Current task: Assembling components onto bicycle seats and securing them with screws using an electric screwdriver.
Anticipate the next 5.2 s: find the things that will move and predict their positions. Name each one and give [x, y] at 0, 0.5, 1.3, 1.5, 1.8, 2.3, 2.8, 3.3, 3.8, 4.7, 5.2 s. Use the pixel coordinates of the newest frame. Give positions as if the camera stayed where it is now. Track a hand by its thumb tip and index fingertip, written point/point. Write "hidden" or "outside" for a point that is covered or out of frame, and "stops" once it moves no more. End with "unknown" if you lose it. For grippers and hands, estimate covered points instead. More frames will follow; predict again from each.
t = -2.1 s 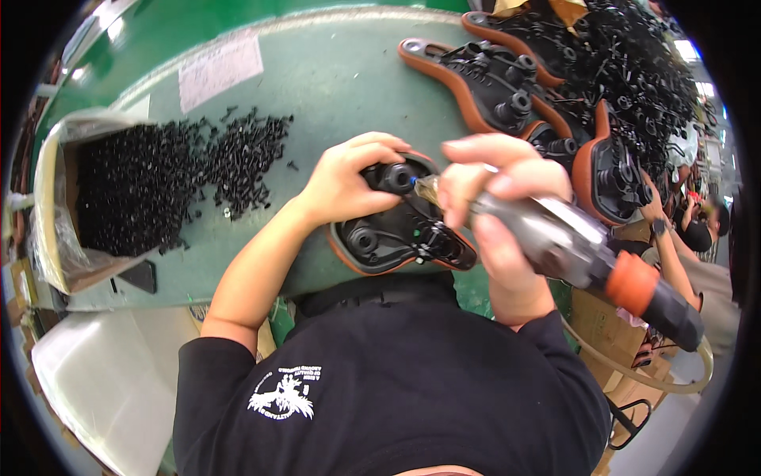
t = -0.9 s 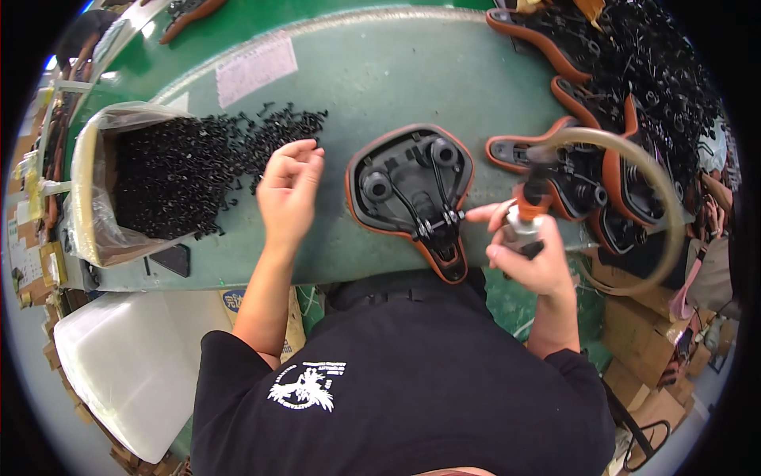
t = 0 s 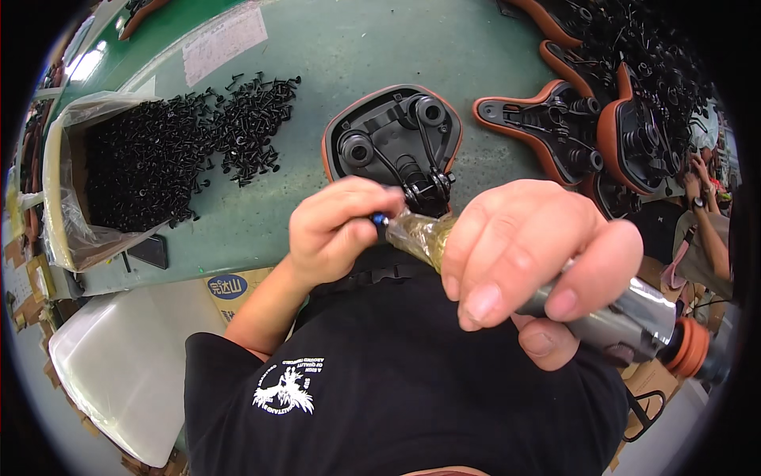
silver power screwdriver with orange collar: [577, 297] [447, 236] [373, 204] [376, 196] [506, 247] [608, 286] [640, 301] [578, 179] [533, 140] [649, 205] [645, 221]
brown bicycle seat with black underside: [395, 143] [389, 159] [400, 156] [407, 155] [404, 155] [404, 155] [404, 155] [405, 178] [407, 184] hidden hidden
left hand: [381, 236]/[393, 195] [365, 156]/[344, 128] [372, 159]/[353, 133] [374, 170]/[357, 138] [298, 174]/[283, 164] [389, 212]/[406, 195] [440, 223]/[452, 151] [401, 148]/[409, 117] [410, 150]/[410, 120] [276, 78]/[272, 78] [334, 108]/[336, 90]
right hand: [522, 344]/[567, 306] [396, 223]/[416, 180] [338, 191]/[339, 168] [332, 188]/[319, 147] [477, 261]/[504, 212] [593, 336]/[636, 303] [588, 317]/[638, 287] [492, 154]/[517, 117] [435, 125]/[434, 107] [648, 177]/[649, 186] [645, 192]/[647, 196]

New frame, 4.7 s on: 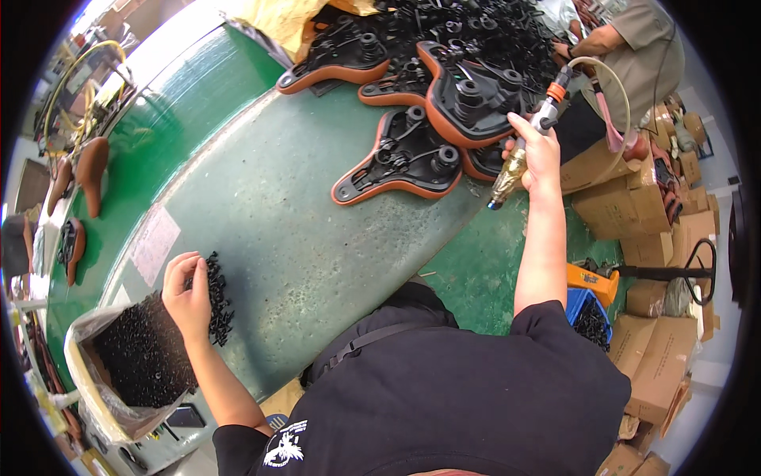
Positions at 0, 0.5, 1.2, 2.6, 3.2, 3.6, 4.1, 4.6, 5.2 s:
silver power screwdriver with orange collar: [533, 133] [538, 151] [376, 192] [452, 307] [447, 310] [378, 293] [299, 298] [269, 317] [278, 324]
brown bicycle seat with black underside: [473, 98] [476, 102] [283, 271] [295, 259] [295, 259] [310, 258] [299, 271] [301, 271] [290, 285]
left hand: [198, 262]/[196, 263] [234, 271]/[225, 261] [301, 323]/[253, 312] [284, 322]/[288, 308] [278, 316]/[264, 293] [293, 269]/[261, 242] [290, 277]/[262, 264] [296, 274]/[271, 259] [313, 294]/[284, 283]
right hand: [510, 115]/[522, 119] [517, 129]/[523, 130] [336, 230]/[331, 207] [361, 362]/[357, 351] [374, 354]/[360, 331] [373, 304]/[356, 269] [288, 304]/[258, 277] [265, 309]/[237, 294] [286, 338]/[257, 312]

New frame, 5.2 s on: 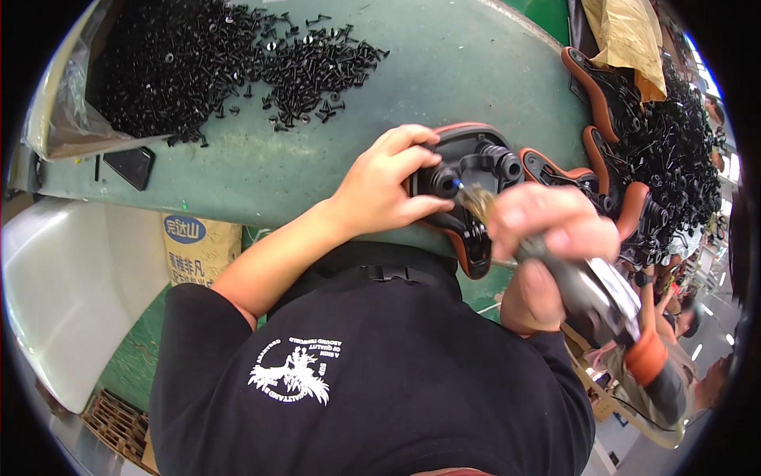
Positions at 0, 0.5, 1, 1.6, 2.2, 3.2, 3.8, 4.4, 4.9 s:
silver power screwdriver with orange collar: [583, 286] [610, 323] [625, 355] [638, 361] [633, 330] [585, 225] [572, 252] [483, 231] [620, 336]
brown bicycle seat with black underside: [467, 184] [524, 210] [524, 210] [524, 210] [487, 205] [481, 220] outside outside outside
brown bicycle seat with black underside: [559, 176] [559, 176] [559, 176] [559, 176] [559, 176] [559, 176] [559, 176] [478, 165] [505, 188]
left hand: [440, 201]/[434, 163] [344, 104]/[344, 101] [446, 204]/[454, 194] [473, 189]/[502, 142] [468, 169]/[490, 148] [465, 173]/[482, 153] outside [325, 104]/[324, 95] [417, 192]/[430, 183]
right hand: [523, 275]/[556, 237] [582, 299]/[615, 291] [597, 351]/[630, 338] [616, 349]/[641, 341] [617, 315]/[639, 298] [548, 193]/[582, 184] [550, 240]/[558, 231] [479, 262]/[470, 237] [585, 339]/[613, 310]

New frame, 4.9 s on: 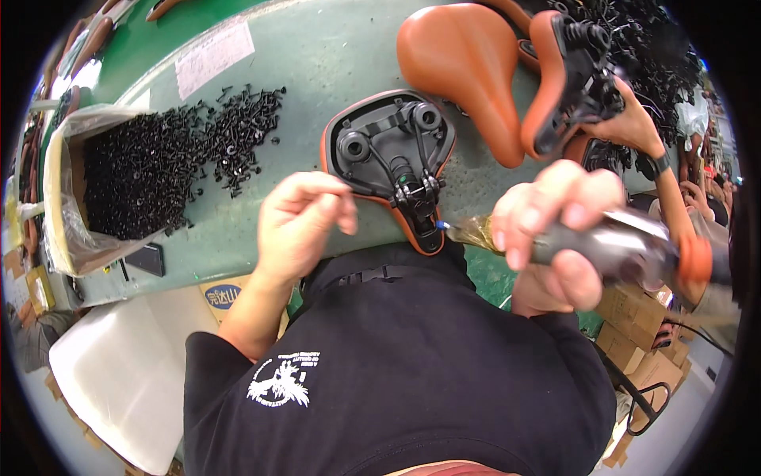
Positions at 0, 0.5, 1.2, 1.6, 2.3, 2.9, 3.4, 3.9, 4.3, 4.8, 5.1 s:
silver power screwdriver with orange collar: [601, 248] [571, 285] [407, 216] [415, 182] [594, 259] [609, 273] [589, 217] [515, 194] [596, 225] [593, 232] [621, 268]
brown bicycle seat with black underside: [390, 155] [390, 155] [398, 159] [386, 165] [404, 160] [404, 160] [404, 186] [398, 199] [369, 164] outside outside
brown bicycle seat with black underside: [464, 69] [464, 69] [464, 69] [464, 69] [464, 69] [464, 69] [464, 69] [464, 69] [464, 69] [464, 69] [499, 59]
left hand: [324, 195]/[333, 182] [372, 210]/[374, 189] [370, 163]/[355, 133] [361, 189]/[345, 153] [382, 183]/[410, 168] [409, 204]/[428, 194] [397, 160]/[410, 127] [411, 172]/[409, 141] [354, 138]/[358, 104] [401, 16]/outside [425, 59]/[430, 16]
right hand: [549, 270]/[573, 217] [497, 302]/[540, 267] [357, 201]/[357, 183] [349, 194]/[338, 159] [584, 297]/[628, 256] [569, 305]/[615, 276] [523, 198]/[553, 164] [435, 169]/[439, 154] [552, 224]/[578, 187] [544, 220]/[566, 199] [569, 243]/[596, 224]

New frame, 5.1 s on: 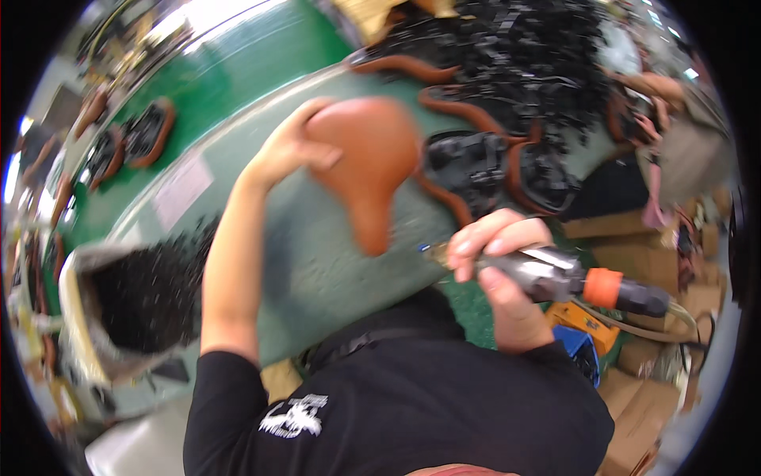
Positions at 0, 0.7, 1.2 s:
silver power screwdriver with orange collar: [541, 271] [547, 266] [521, 260]
brown bicycle seat with black underside: [365, 155] [307, 232] [340, 252]
left hand: [340, 156]/[336, 110] [261, 239]/[257, 224] [283, 217]/[277, 217]
right hand: [482, 273]/[495, 248] [479, 263]/[497, 240] [454, 259]/[470, 235]

